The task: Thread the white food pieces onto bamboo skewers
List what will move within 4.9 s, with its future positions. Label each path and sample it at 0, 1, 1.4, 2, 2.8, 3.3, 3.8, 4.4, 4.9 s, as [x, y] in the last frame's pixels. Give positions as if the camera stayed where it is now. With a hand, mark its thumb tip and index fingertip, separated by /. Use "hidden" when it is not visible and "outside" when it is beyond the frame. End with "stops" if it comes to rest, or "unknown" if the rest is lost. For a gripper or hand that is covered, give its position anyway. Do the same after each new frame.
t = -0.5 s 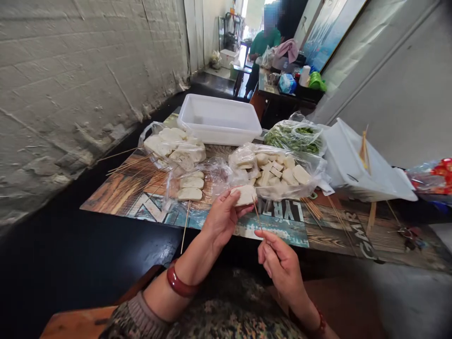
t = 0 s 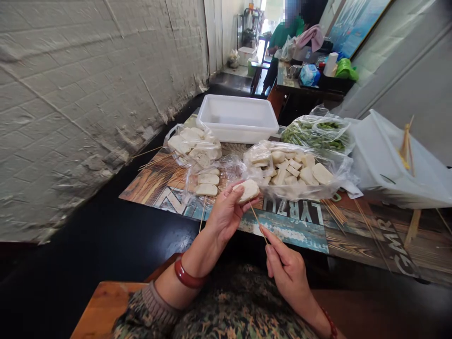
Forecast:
white food slice: [247, 191] [247, 197] [251, 201] [254, 212] [258, 218] [281, 210] [293, 205] stops
bamboo skewer: [266, 241] [265, 241] [265, 237] [268, 244] [269, 244] [284, 244] [294, 239] stops
left hand: [247, 186]/[246, 183] [249, 195]/[248, 189] [254, 200]/[253, 194] [257, 208]/[263, 202] [261, 216]/[268, 212] [268, 191]/[270, 184] [274, 169]/[272, 175] [283, 178]/[286, 174] [283, 171]/[274, 153]
right hand: [267, 247]/[258, 227] [265, 246]/[257, 227] [265, 244]/[256, 226] [267, 249]/[259, 233] [266, 248]/[258, 232] [282, 228]/[274, 225] [295, 223]/[284, 218] [298, 222]/[285, 219] [299, 223]/[287, 219]

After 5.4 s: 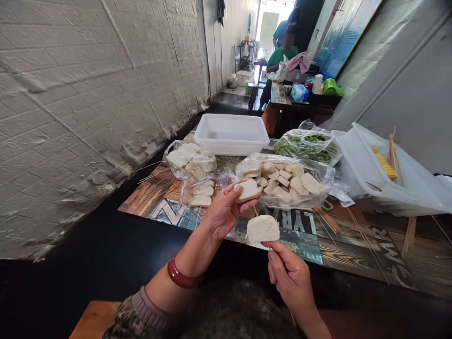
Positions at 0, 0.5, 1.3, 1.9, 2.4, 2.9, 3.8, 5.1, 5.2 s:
white food slice: [263, 229] [252, 228] [251, 226] [253, 226] [254, 224] [256, 232] [264, 246] [285, 214] [286, 215]
bamboo skewer: [272, 259] [262, 258] [260, 256] [261, 254] [261, 254] [264, 257] [267, 263] [291, 238] [292, 238]
white food slice: [247, 190] [238, 193] [236, 194] [238, 197] [242, 203] [242, 211] [250, 225] [282, 196] [282, 198]
left hand: [246, 185]/[248, 182] [238, 189]/[240, 185] [238, 191]/[238, 186] [240, 195]/[239, 187] [246, 202]/[245, 193] [243, 203]/[251, 201] [254, 223]/[261, 219] [263, 182]/[265, 181] [264, 182]/[269, 181]
right hand: [270, 252]/[259, 246] [258, 251]/[249, 243] [256, 249]/[248, 242] [256, 246]/[249, 241] [257, 245]/[249, 240] [260, 252]/[252, 250] [262, 256]/[255, 264] [288, 223]/[277, 226] [289, 224]/[280, 227]

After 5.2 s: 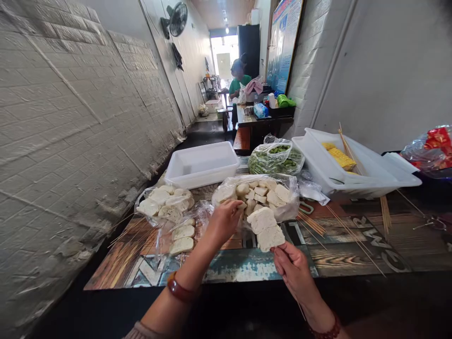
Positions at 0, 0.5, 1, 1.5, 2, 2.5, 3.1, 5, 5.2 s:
white food slice: [270, 238] [271, 237] [270, 238] [271, 239] [257, 266] [249, 275] [244, 273] hidden [252, 289]
bamboo skewer: [281, 263] [281, 260] [281, 261] [281, 261] [266, 285] [258, 295] [253, 294] hidden [257, 310]
white food slice: [262, 220] [262, 220] [262, 220] [263, 220] [244, 247] [237, 255] [232, 252] hidden [245, 266]
small rounded white food slice: hidden hidden [240, 187] [231, 200] [226, 227] [217, 234] [216, 237] [225, 249] [226, 250]
left hand: [241, 210]/[246, 206] [240, 196]/[242, 194] [240, 191]/[241, 189] [233, 204]/[231, 195] [220, 231]/[226, 215] [205, 238]/[216, 226] [204, 244]/[213, 230] [218, 258]/[224, 246] [217, 262]/[226, 246]
right hand: [274, 247]/[268, 253] [275, 246]/[270, 254] [274, 246]/[269, 253] [275, 248]/[270, 255] [259, 279]/[256, 290] [248, 288]/[248, 301] [242, 288]/[244, 301] unknown

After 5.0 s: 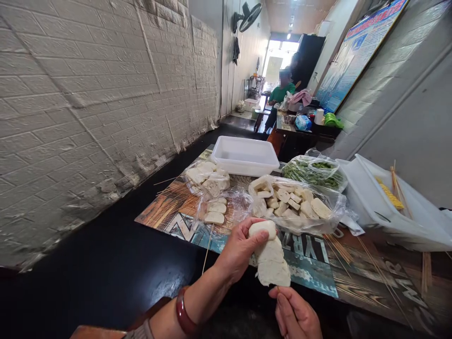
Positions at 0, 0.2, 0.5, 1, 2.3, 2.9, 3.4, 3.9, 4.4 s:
white food slice: hidden [275, 274] [272, 272] [285, 258] [219, 239] [231, 215] [231, 218] [227, 214] [227, 214]
bamboo skewer: hidden [278, 293] [276, 291] [289, 280] [225, 255] [234, 236] [232, 238] [222, 230] [222, 230]
white food slice: hidden [271, 252] [268, 250] [279, 236] [210, 225] [229, 204] [230, 208] [232, 203] [232, 203]
small rounded white food slice: [263, 230] [264, 231] [261, 228] [273, 217] [205, 214] hidden hidden [235, 192] [235, 192]
left hand: [271, 232]/[268, 226] [271, 234]/[269, 227] [268, 230]/[265, 221] [248, 222]/[249, 215] [230, 187]/[229, 190] [230, 187]/[228, 189] [233, 184]/[231, 187] [227, 199]/[227, 202] [236, 215]/[241, 211]

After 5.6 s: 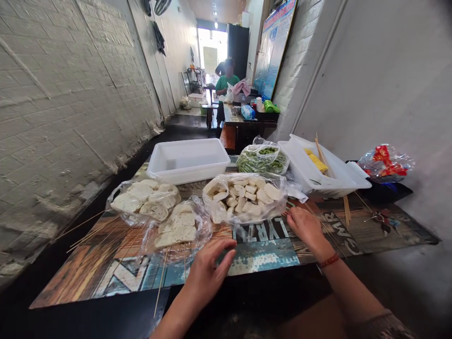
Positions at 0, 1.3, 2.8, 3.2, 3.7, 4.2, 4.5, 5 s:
bamboo skewer: hidden [255, 268] [280, 259] [280, 261] [276, 278] [264, 283] [255, 291] [248, 299]
white food slice: hidden hidden [251, 191] [240, 193] [217, 225] [213, 232] [206, 234] [203, 242]
left hand: [232, 250]/[237, 247] [260, 280]/[254, 286] [245, 191]/[247, 191] [241, 191]/[236, 192] [228, 228]/[217, 206] [222, 238]/[216, 219] [207, 231]/[212, 222] [204, 237]/[211, 234]
right hand: [291, 215]/[291, 220] [257, 233]/[254, 236] [273, 222]/[270, 228] [272, 224]/[270, 229] [261, 250]/[257, 252] [250, 264]/[241, 260] [243, 281]/[234, 265] [234, 290]/[224, 270]

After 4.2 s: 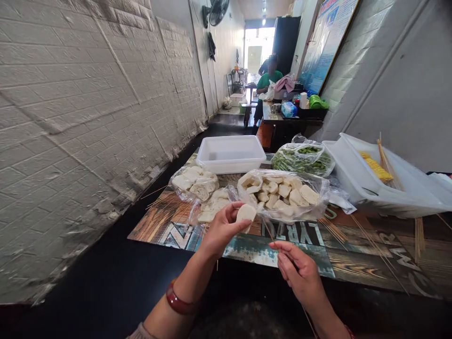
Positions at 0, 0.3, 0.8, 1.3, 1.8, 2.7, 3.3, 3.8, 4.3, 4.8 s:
bamboo skewer: [290, 275] [280, 277] [273, 281] [272, 282] [273, 283] [276, 276] [278, 279] [277, 281] [269, 277] [275, 269]
white food slice: [246, 215] [240, 215] [237, 220] [236, 222] [238, 223] [257, 242] [262, 247] [263, 248] [256, 243] [265, 236]
left hand: [253, 221]/[249, 205] [241, 212]/[245, 206] [239, 215]/[243, 216] [238, 218]/[242, 216] [242, 223]/[243, 215] [262, 243]/[264, 233] [268, 250]/[271, 245] [270, 252]/[273, 247] [256, 236]/[260, 233] [266, 229]/[268, 227]
right hand: [277, 253]/[268, 248] [269, 265]/[261, 249] [261, 269]/[252, 250] [260, 265]/[250, 247] [262, 265]/[252, 252] [272, 269]/[265, 272] [275, 272]/[268, 275] [275, 269]/[266, 273] [269, 265]/[260, 268] [275, 258]/[265, 259]

